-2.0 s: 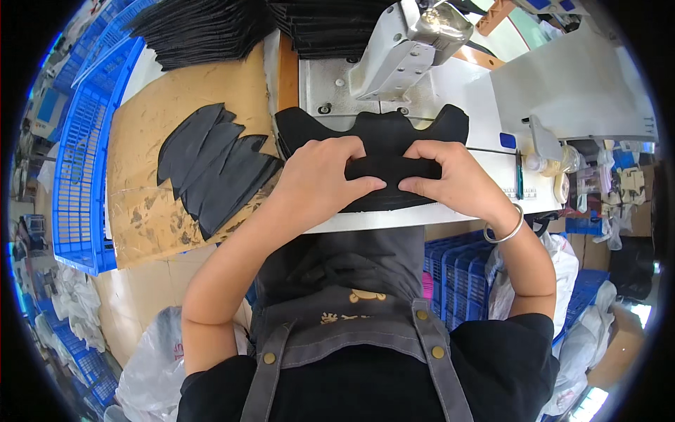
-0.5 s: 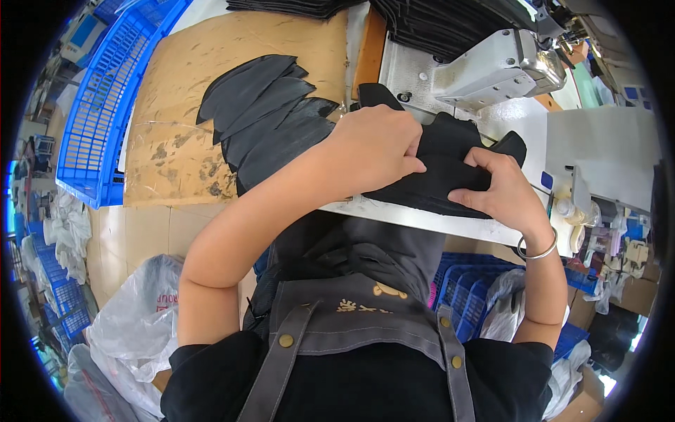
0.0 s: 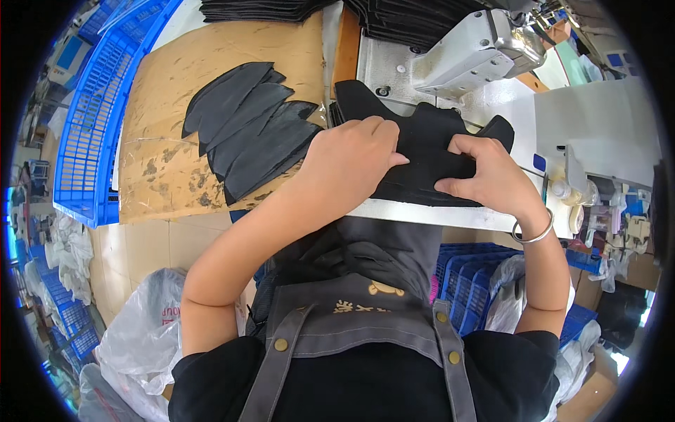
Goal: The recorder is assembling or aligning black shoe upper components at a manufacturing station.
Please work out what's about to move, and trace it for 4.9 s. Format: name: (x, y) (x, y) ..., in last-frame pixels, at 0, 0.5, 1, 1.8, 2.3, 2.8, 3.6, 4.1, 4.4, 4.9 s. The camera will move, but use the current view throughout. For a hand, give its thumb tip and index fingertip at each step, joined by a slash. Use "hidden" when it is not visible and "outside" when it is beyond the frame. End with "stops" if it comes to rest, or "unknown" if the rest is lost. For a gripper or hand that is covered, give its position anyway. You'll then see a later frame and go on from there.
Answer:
black notched shoe upper panel: (427, 137) (427, 137) (427, 137) (427, 137) (427, 137) (447, 137) outside outside stops
black half-moon reinforcement piece: (427, 167) (427, 166) (451, 166) (450, 165) (439, 167) (455, 156) hidden hidden hidden hidden
black half-moon reinforcement piece: (221, 89) (221, 89) (221, 89) (221, 89) (221, 89) (221, 89) (221, 89) (221, 89) (245, 77) (239, 93)
left hand: (401, 161)/(381, 150) (403, 161)/(380, 149) (409, 214)/(431, 164) (399, 224)/(440, 189) (417, 219)/(435, 157) (410, 175)/(430, 124) (457, 9)/outside (243, 74)/(235, 61) (266, 83)/(247, 66) (258, 78)/(256, 67)
right hand: (443, 186)/(465, 164) (443, 188)/(466, 165) (441, 183)/(458, 162) (472, 177)/(484, 177) (445, 199)/(457, 148) (486, 180)/(500, 148) (463, 209)/(463, 179) (411, 166)/(398, 142) (323, 115)/(311, 100) (298, 98)/(281, 81)

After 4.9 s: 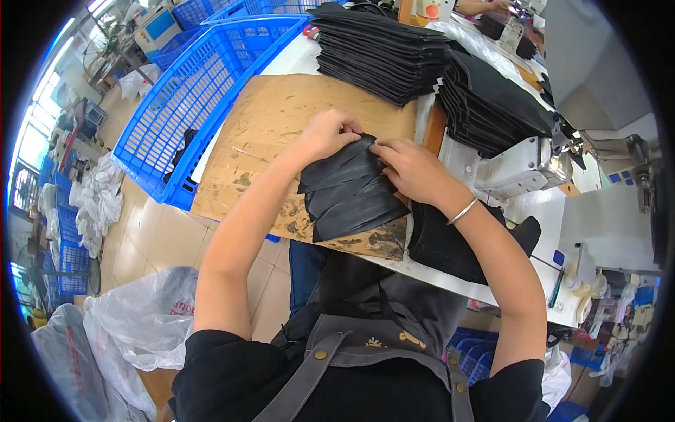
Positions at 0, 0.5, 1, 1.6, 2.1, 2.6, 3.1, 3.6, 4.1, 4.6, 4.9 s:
black half-moon reinforcement piece: (343, 150) (310, 151) (330, 155) (331, 154) (306, 154) (237, 185) (475, 225) (480, 249) (479, 249) stops
left hand: (356, 141)/(356, 131) (285, 144)/(288, 139) (326, 159)/(328, 143) (325, 146)/(326, 144) (270, 150)/(274, 148) (196, 181)/(203, 174) (447, 216)/(430, 209) (455, 248)/(437, 238) (454, 251)/(438, 241) (453, 250)/(439, 241) (453, 245)/(436, 233)
right hand: (387, 171)/(378, 152) (381, 167)/(375, 153) (337, 164)/(339, 152) (338, 161)/(344, 146) (372, 138)/(376, 141) (392, 123)/(393, 127) (482, 242)/(482, 236) (490, 266)/(500, 255) (488, 263)/(499, 253) (485, 265)/(499, 249) (476, 267)/(496, 244)

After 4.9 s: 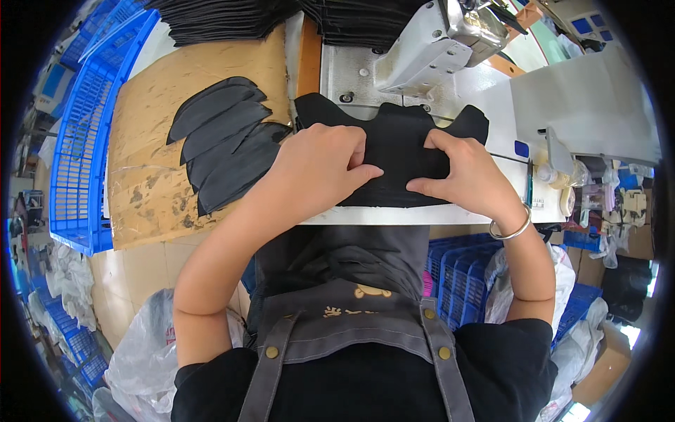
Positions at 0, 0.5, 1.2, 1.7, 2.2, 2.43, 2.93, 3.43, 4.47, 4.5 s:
black notched shoe upper panel: (399, 132) (399, 132) (399, 132) (399, 132) (399, 132) (399, 132) (399, 132) (374, 133) outside outside
black half-moon reinforcement piece: (401, 161) (396, 165) (425, 161) (429, 166) (430, 166) (428, 169) (413, 160) (388, 160) hidden hidden
left hand: (370, 171)/(341, 164) (366, 171)/(345, 164) (382, 191)/(402, 140) (401, 222)/(433, 171) (394, 218)/(435, 179) (394, 219)/(436, 181) (410, 213)/(428, 150) (343, 184)/(364, 136) (194, 17)/(200, 1) (208, 38)/(208, 26)
right hand: (413, 188)/(433, 151) (416, 187)/(435, 152) (413, 185)/(431, 151) (450, 171)/(464, 177) (448, 174)/(460, 179) (449, 177)/(468, 179) (445, 191)/(439, 152) (446, 186)/(456, 168) (418, 215)/(422, 211) (415, 214)/(419, 210)

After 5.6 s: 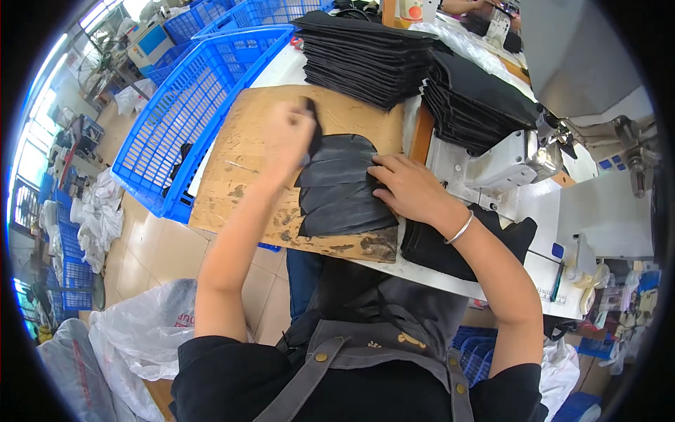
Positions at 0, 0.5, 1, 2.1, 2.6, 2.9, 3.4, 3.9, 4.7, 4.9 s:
black half-moon reinforcement piece: (312, 127) (279, 142) (470, 242) (475, 252) (473, 247) (469, 248) (491, 252) (485, 252) stops
left hand: (304, 116)/(300, 117) (272, 137)/(260, 118) (452, 231)/(444, 222) (461, 257)/(447, 234) (452, 248)/(434, 233) (452, 244)/(437, 232) (459, 274)/(483, 239) (449, 297)/(482, 266) unknown
right hand: (378, 193)/(374, 171) (374, 167)/(367, 139) (479, 256)/(481, 251) (483, 268)/(491, 251) (474, 270)/(491, 250) (476, 270)/(492, 250) (475, 268)/(492, 246) (500, 260)/(510, 269) (499, 263)/(513, 270) (502, 265)/(520, 265)

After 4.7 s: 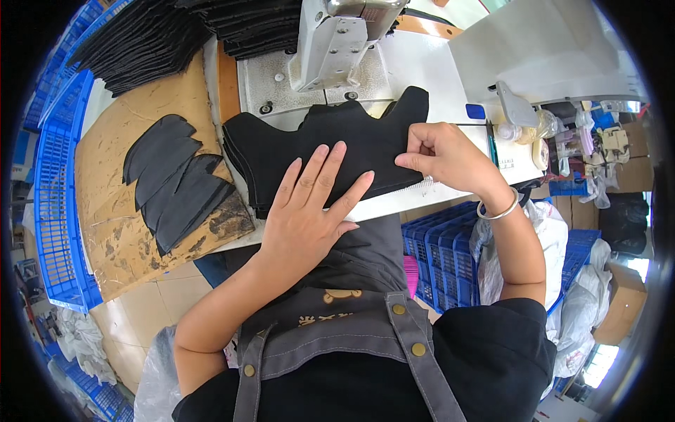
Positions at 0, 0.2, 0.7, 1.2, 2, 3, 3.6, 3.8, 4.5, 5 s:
black notched shoe upper panel: (332, 135) (332, 135) (332, 135) (245, 151) outside stops
black half-moon reinforcement piece: (367, 156) (365, 159) (344, 164) (259, 181) hidden hidden hidden hidden hidden hidden
black half-moon reinforcement piece: (164, 167) (164, 167) (164, 167) (164, 167) (164, 167) (164, 167) (173, 186) (173, 177) (157, 184) (165, 171)
right hand: (397, 162)/(420, 161) (403, 161)/(427, 152) (399, 174)/(380, 135) (374, 173)/(365, 124) (368, 202)/(349, 171) (234, 169)/(222, 157) (205, 159)/(167, 137) (209, 157)/(179, 134) (163, 197)/(159, 173) (169, 155)/(180, 151)

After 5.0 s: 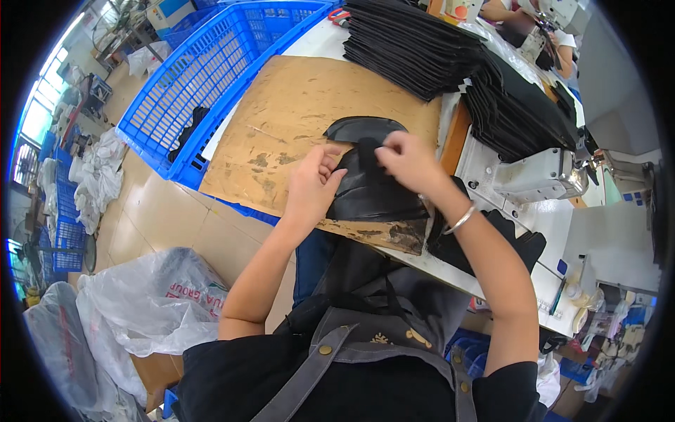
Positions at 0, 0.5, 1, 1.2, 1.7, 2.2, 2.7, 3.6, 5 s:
black half-moon reinforcement piece: (364, 156) (501, 191) (498, 259) (491, 260) (490, 260) (489, 261) (489, 261) (484, 257) (491, 267)
left hand: (344, 175)/(337, 151) (361, 167)/(356, 136) (486, 261)/(465, 240) (481, 260)/(459, 238) (477, 262)/(461, 237) (476, 263)/(462, 239) (477, 264)/(464, 239) (470, 247)/(456, 235) (457, 297)/(489, 257)
right hand: (381, 150)/(384, 153) (521, 208)/(526, 214) (512, 274)/(520, 282) (499, 279)/(514, 288) (499, 279)/(513, 289) (499, 278)/(513, 289) (497, 279)/(514, 289) (489, 278)/(515, 281) (487, 285)/(506, 253)

